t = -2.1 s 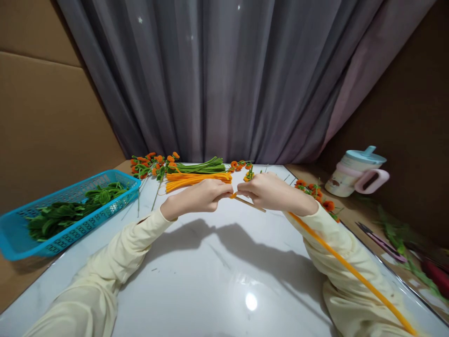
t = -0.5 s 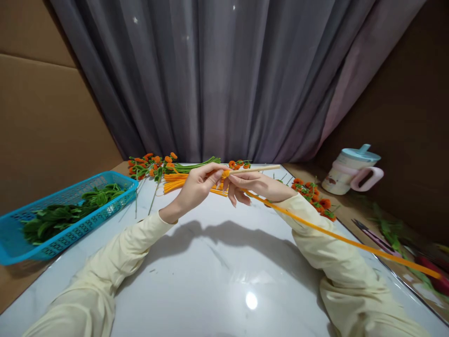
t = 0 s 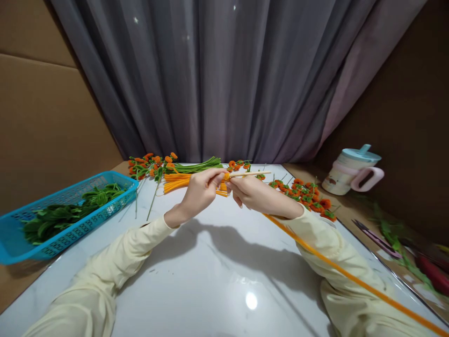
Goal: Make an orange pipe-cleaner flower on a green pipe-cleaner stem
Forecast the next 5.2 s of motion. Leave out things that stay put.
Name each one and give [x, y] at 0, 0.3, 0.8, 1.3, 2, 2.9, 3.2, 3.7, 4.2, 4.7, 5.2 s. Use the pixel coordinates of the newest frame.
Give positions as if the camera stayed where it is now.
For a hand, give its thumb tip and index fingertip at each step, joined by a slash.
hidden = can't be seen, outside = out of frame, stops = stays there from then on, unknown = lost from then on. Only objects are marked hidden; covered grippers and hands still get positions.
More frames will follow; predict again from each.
orange pipe cleaner: [309, 248] [308, 251] [313, 263] [309, 255] [311, 255] [294, 234] [287, 228] [261, 221] [254, 227] [255, 228] [263, 232]
thin wooden stick: [246, 174] [243, 184] [239, 198] [235, 212] hidden [248, 202] [245, 175] [242, 169] [238, 167] [237, 170] [235, 174]
left hand: [222, 175]/[228, 174] [214, 188]/[227, 184] [211, 197]/[220, 198] [227, 208]/[226, 206] unknown
right hand: [234, 189]/[237, 199] [236, 195]/[232, 201] [241, 197]/[235, 201] [235, 205]/[233, 211] [233, 208]/[231, 213] [230, 196]/[232, 203] [228, 183]/[231, 189] [224, 177]/[225, 182] [221, 175]/[219, 185] [222, 177]/[218, 186] [220, 190]/[230, 204]

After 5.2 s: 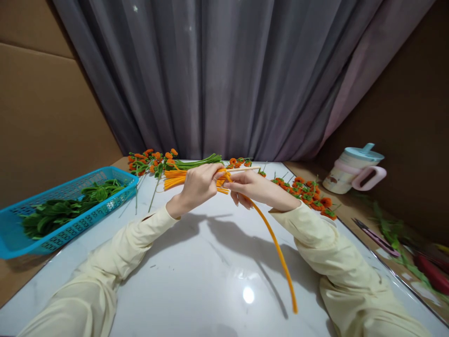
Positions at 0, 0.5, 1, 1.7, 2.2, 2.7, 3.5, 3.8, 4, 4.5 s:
orange pipe cleaner: [269, 228] [287, 223] [293, 221] [282, 216] [279, 219] [280, 219] [285, 219] [271, 242] [265, 245] [262, 241]
thin wooden stick: [240, 169] [241, 183] [243, 197] [253, 190] [251, 172] [240, 171] [244, 211] [247, 236] [242, 227] [241, 224]
left hand: [219, 171]/[223, 171] [211, 183]/[219, 184] [221, 186]/[223, 192] [235, 185]/[231, 186] [228, 176]/[234, 171] [224, 172]/[225, 172] [225, 203]/[220, 213] [227, 230]/[226, 242] [227, 227]/[224, 238] [226, 223]/[228, 234]
right hand: [224, 185]/[235, 200] [241, 191]/[233, 199] [242, 187]/[244, 196] [235, 186]/[238, 195] [232, 176]/[232, 185] [225, 191]/[228, 200] [233, 203]/[246, 212] [233, 230]/[245, 240] [232, 231]/[237, 237] [231, 225]/[234, 238]

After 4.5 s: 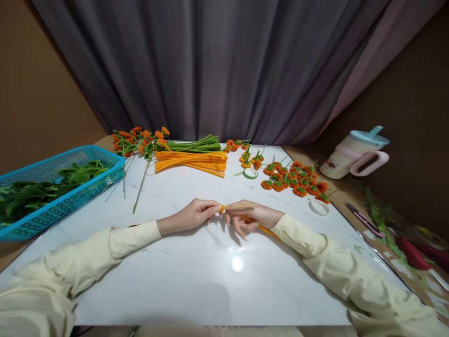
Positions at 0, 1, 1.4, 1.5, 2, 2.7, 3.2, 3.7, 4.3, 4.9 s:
thin wooden stick: [237, 208] [237, 203] [236, 203] [235, 203] [230, 212] hidden hidden hidden [239, 235] [242, 236]
left hand: [221, 207]/[223, 218] [217, 206]/[224, 206] [219, 207]/[225, 207] [219, 207]/[224, 209] [220, 211]/[220, 215] [222, 215]/[223, 219] [221, 221]/[220, 221] [220, 226]/[216, 227] [215, 222]/[221, 225] [213, 225]/[227, 224]
right hand: [227, 210]/[229, 223] [224, 210]/[225, 228] [221, 215]/[223, 232] [220, 216]/[223, 233] [221, 222]/[227, 237] [227, 218]/[234, 230] [230, 215]/[237, 229] [231, 218]/[238, 230] [232, 220]/[241, 230] [226, 224]/[236, 234]

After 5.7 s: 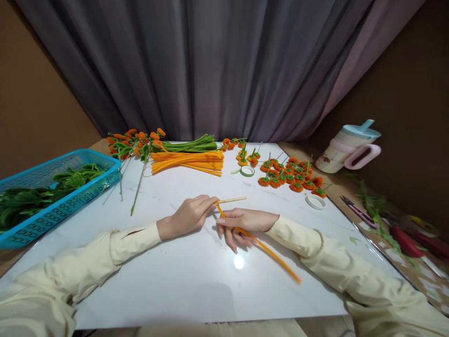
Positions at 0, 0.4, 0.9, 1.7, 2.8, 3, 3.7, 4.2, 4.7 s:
orange pipe cleaner: [258, 242] [258, 242] [259, 242] [262, 236] [258, 238] [258, 238] [257, 240] [244, 254] [246, 253]
right hand: [216, 219]/[224, 234] [216, 219]/[225, 234] [217, 218]/[224, 232] [219, 208]/[218, 212] [219, 208]/[216, 215] [219, 210]/[217, 216] [218, 207]/[215, 216] [215, 217]/[217, 226] [216, 220]/[219, 228]

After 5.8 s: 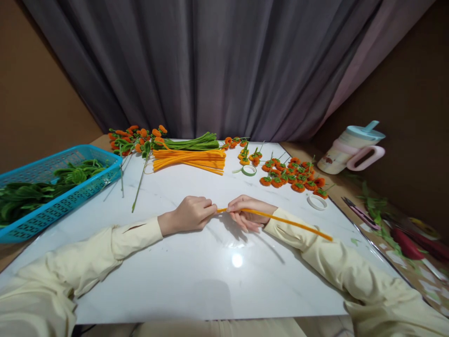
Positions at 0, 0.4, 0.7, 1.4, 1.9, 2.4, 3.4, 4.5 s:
orange pipe cleaner: [272, 217] [270, 211] [266, 218] [262, 225] [252, 232] [253, 230] [259, 217] [258, 222]
thin wooden stick: [232, 218] [234, 226] [235, 230] [236, 215] [229, 198] [228, 201] hidden [235, 222]
left hand: [215, 210]/[211, 214] [217, 222]/[215, 221] [216, 224]/[218, 222] [212, 213]/[223, 211] [214, 202]/[217, 200] [214, 205]/[217, 203] [219, 212]/[211, 211] [215, 220]/[219, 214]
right hand: [229, 210]/[234, 219] [232, 211]/[241, 219] [228, 211]/[235, 220] [223, 211]/[226, 221] [219, 222]/[223, 228] [218, 219]/[222, 229] [228, 210]/[230, 220] [224, 214]/[229, 221]

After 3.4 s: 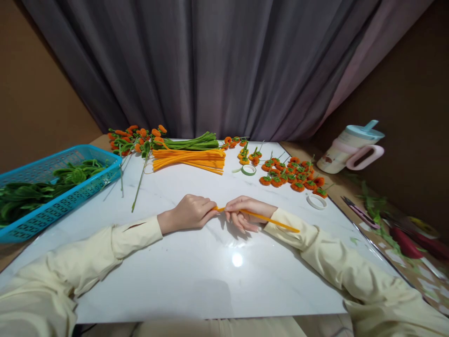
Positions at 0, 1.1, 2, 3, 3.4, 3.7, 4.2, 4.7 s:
orange pipe cleaner: [258, 216] [258, 222] [246, 228] [251, 216] [251, 214] [252, 217] [256, 222] [247, 225]
thin wooden stick: hidden [235, 222] [227, 202] hidden hidden hidden [236, 223] [233, 210]
left hand: [218, 212]/[211, 211] [215, 220]/[219, 214] [214, 204]/[216, 203] [215, 214]/[217, 210] [216, 219]/[216, 215] [218, 222]/[216, 217] [216, 221]/[223, 213] [214, 211]/[220, 205]
right hand: [228, 210]/[229, 220] [223, 213]/[229, 221] [218, 220]/[224, 232] [227, 210]/[231, 222] [229, 209]/[234, 222] [228, 211]/[234, 223] [224, 211]/[232, 222] [219, 209]/[223, 224]

